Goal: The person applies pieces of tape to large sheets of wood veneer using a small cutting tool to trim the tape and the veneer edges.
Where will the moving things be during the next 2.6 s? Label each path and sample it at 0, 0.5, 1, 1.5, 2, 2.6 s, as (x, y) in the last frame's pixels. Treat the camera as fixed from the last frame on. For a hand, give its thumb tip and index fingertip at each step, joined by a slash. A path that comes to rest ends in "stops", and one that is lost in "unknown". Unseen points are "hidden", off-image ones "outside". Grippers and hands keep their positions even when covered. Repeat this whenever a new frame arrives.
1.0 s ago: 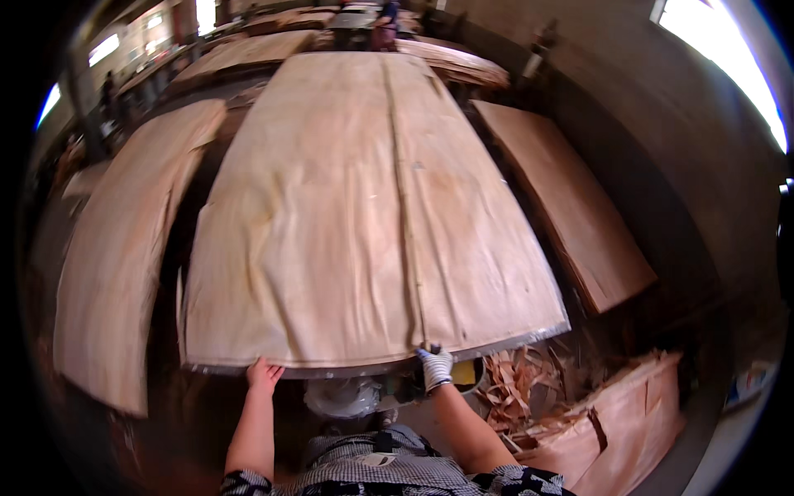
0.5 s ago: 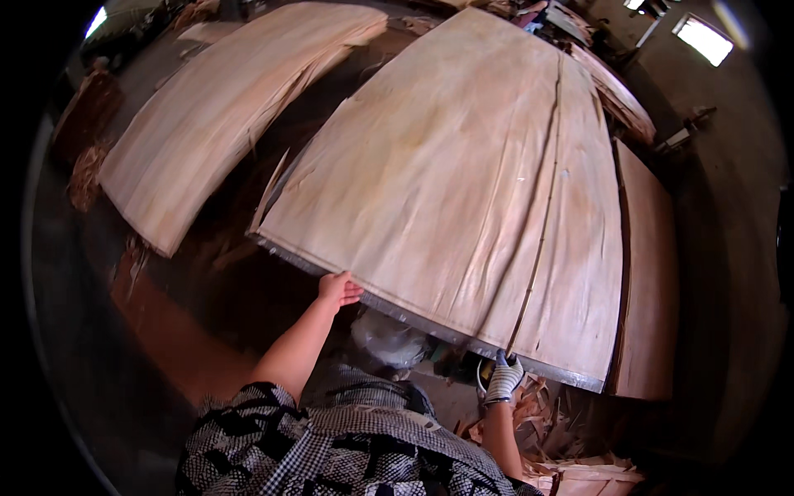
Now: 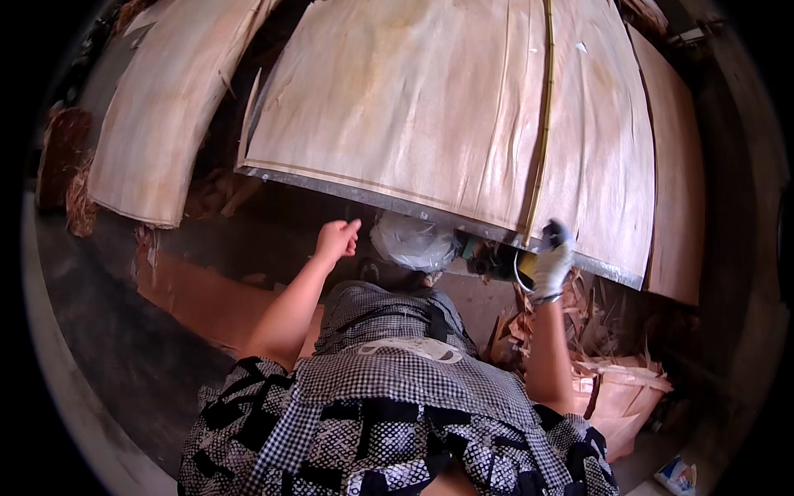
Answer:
white tape strip: hidden hidden (544, 262) (527, 304) (498, 302) (517, 278)
left hand: (360, 223)/(355, 238) (420, 219)/(421, 206) (462, 303)/(461, 301) (511, 311)/(511, 309) (498, 285)/(487, 283) (505, 280)/(512, 262)
right hand: (552, 234)/(552, 221) (459, 320)/(456, 310) (554, 291)/(536, 263) (533, 309)/(534, 293) (508, 323)/(504, 311) (529, 283)/(527, 286)

